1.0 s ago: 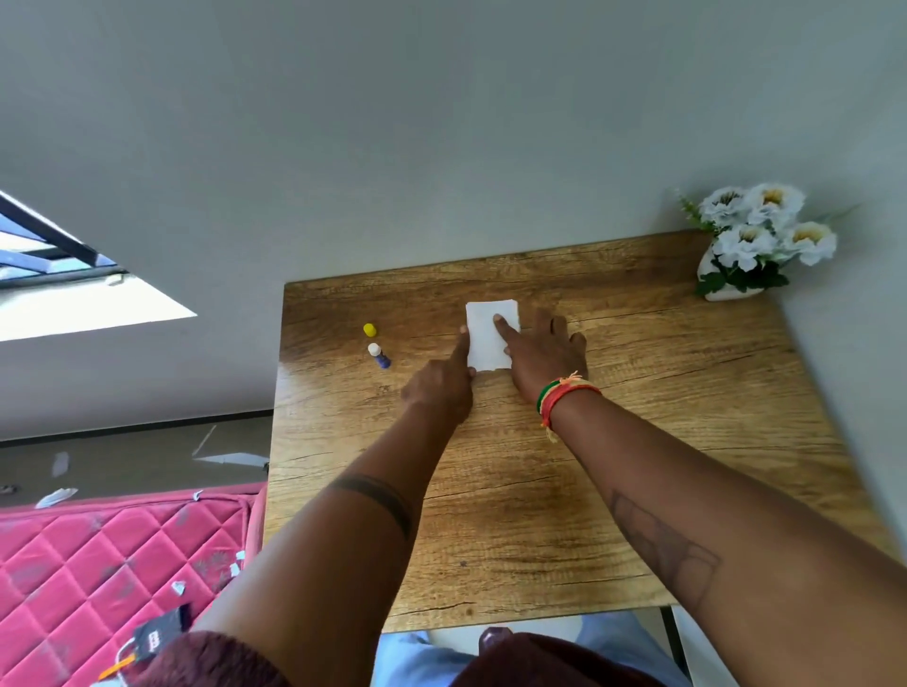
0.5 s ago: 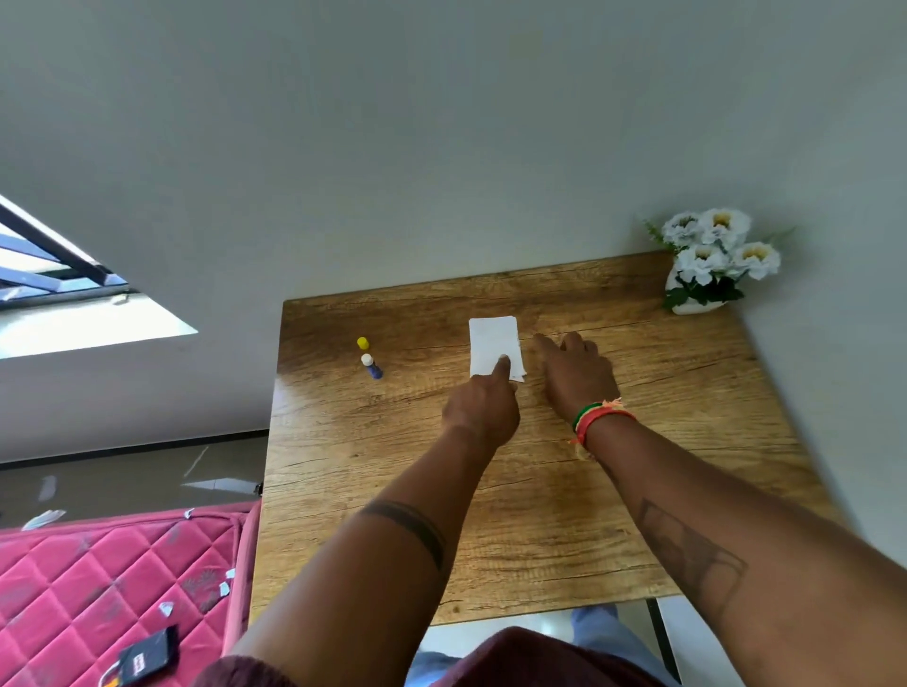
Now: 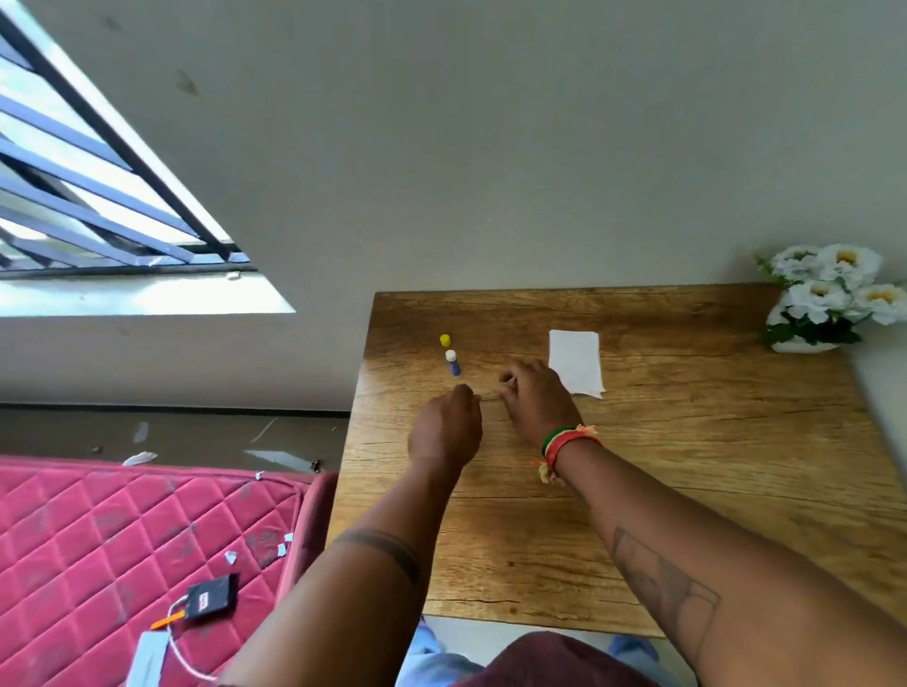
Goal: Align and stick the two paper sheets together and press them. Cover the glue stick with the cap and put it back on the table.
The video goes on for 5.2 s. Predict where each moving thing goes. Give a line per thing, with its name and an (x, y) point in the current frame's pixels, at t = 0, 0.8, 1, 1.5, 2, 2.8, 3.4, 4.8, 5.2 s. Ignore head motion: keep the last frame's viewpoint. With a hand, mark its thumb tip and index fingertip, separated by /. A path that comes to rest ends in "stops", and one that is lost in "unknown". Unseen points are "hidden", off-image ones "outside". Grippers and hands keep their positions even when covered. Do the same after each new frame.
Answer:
blue glue stick: (452, 363) (477, 300) (495, 252) (541, 193) (561, 187) (555, 207) (493, 261) (441, 337) (460, 323)
yellow glue stick cap: (445, 340) hidden hidden hidden hidden hidden hidden (440, 309) (456, 299)
left hand: (475, 393)/(471, 396) (472, 304)/(469, 301) (500, 257)/(502, 253) (551, 207)/(552, 211) (568, 196)/(562, 197) (559, 215)/(554, 210) (499, 261)/(495, 263) (447, 336)/(447, 335) (470, 317)/(467, 323)
right hand: (500, 386)/(503, 380) (473, 309)/(474, 303) (499, 267)/(492, 250) (535, 230)/(551, 241) (547, 226)/(556, 230) (541, 242)/(556, 251) (505, 293)/(509, 270) (447, 312)/(439, 307) (472, 340)/(455, 285)

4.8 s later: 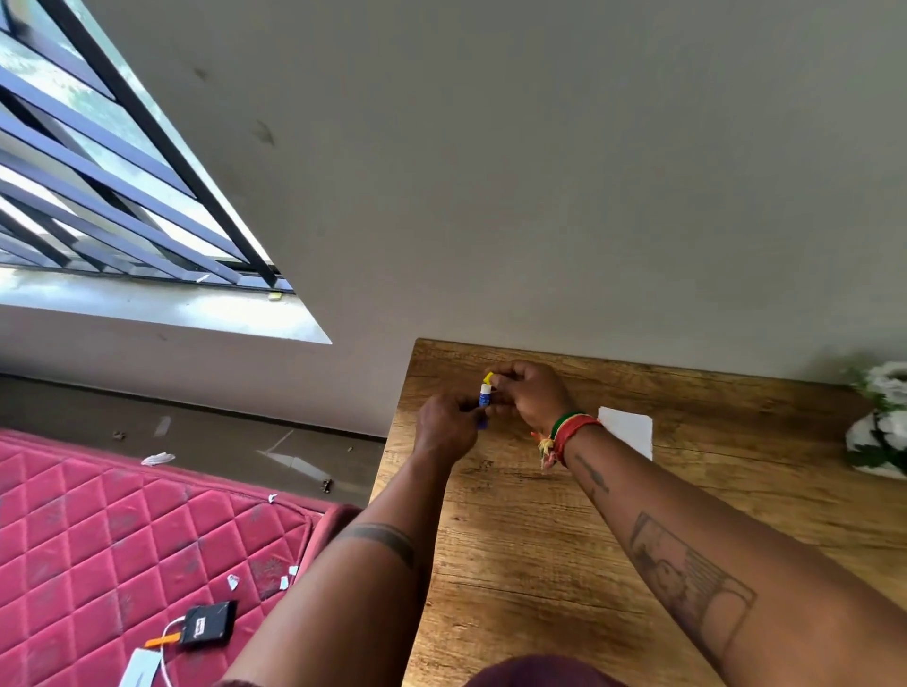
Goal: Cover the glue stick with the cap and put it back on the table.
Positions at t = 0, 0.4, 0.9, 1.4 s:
blue glue stick: (483, 404) (509, 398) (563, 397) (691, 407)
yellow glue stick cap: (488, 378) (508, 373) (564, 378) (695, 392)
left hand: (490, 405)/(490, 403) (520, 395)/(516, 399) (572, 402)/(567, 397) (667, 407)/(660, 386)
right hand: (494, 380)/(486, 375) (520, 420)/(508, 357) (556, 423)/(568, 354) (687, 414)/(687, 413)

